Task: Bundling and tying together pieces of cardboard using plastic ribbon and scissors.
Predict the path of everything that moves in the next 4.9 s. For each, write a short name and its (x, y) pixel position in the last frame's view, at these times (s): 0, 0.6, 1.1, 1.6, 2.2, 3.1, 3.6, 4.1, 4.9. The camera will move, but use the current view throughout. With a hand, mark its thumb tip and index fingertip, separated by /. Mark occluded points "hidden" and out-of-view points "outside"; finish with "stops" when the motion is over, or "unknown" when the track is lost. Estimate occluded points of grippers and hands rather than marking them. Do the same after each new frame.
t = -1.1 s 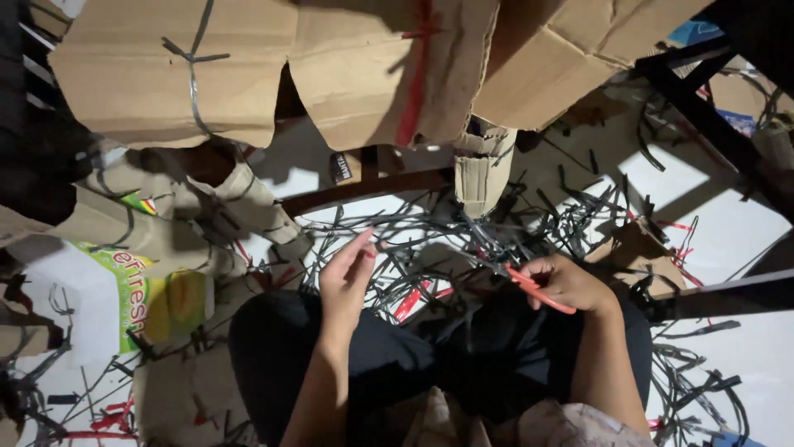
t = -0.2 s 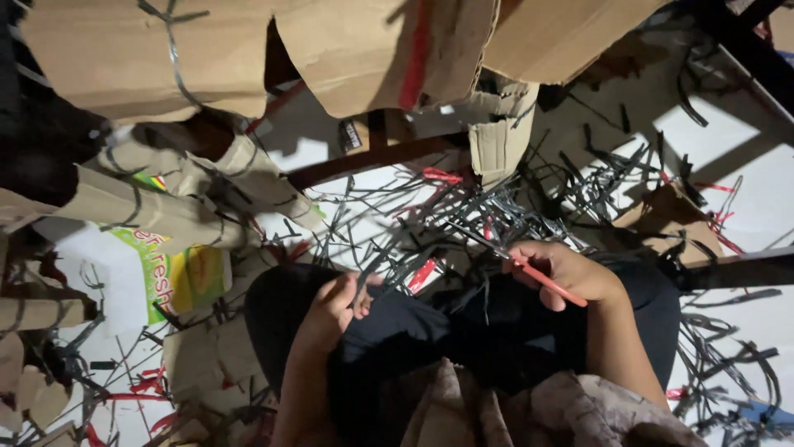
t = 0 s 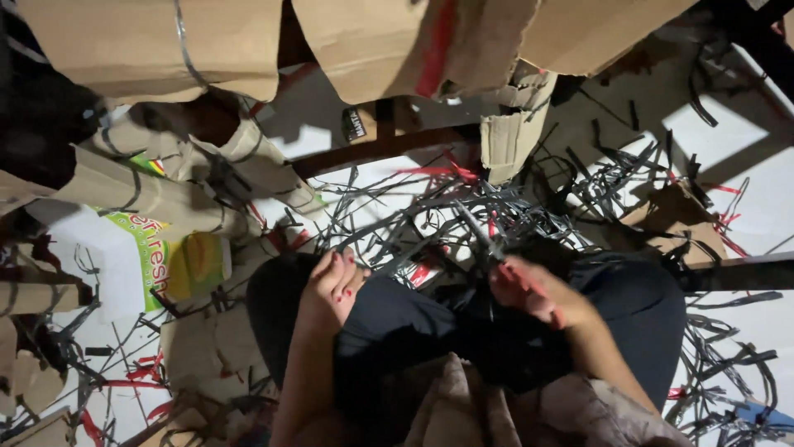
red-handled scissors: (504, 262) (445, 274) (436, 252) (452, 258) (471, 257) (473, 264) (481, 259) (484, 258) hidden
black plastic ribbon strip: (354, 245) (339, 240) (336, 243) (340, 250) (300, 247) (291, 266) (314, 283) (251, 294) (484, 225)
left hand: (345, 256)/(359, 260) (317, 252)/(322, 280) (317, 259)/(318, 283) (315, 263)/(314, 288) (307, 267)/(309, 283) (309, 283)/(308, 297) (323, 289)/(328, 315) (280, 299)/(284, 313) (478, 250)/(475, 239)
right hand: (516, 320)/(501, 297) (464, 278)/(444, 293) (452, 244)/(431, 274) (476, 248)/(452, 289) (479, 245)/(483, 294) (499, 235)/(465, 281) (509, 234)/(475, 272) (483, 241)/(479, 281) (498, 240)/(493, 232)

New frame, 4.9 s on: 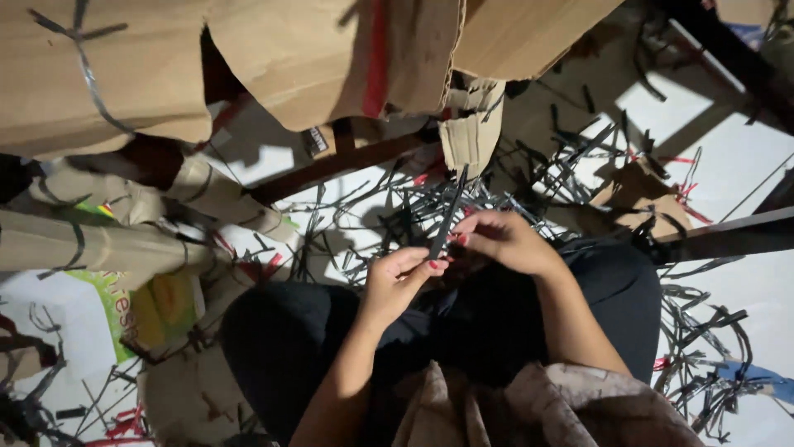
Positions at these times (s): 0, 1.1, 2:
right hand: (459, 246)/(453, 238) (438, 259)/(438, 259) (453, 251)/(445, 244)

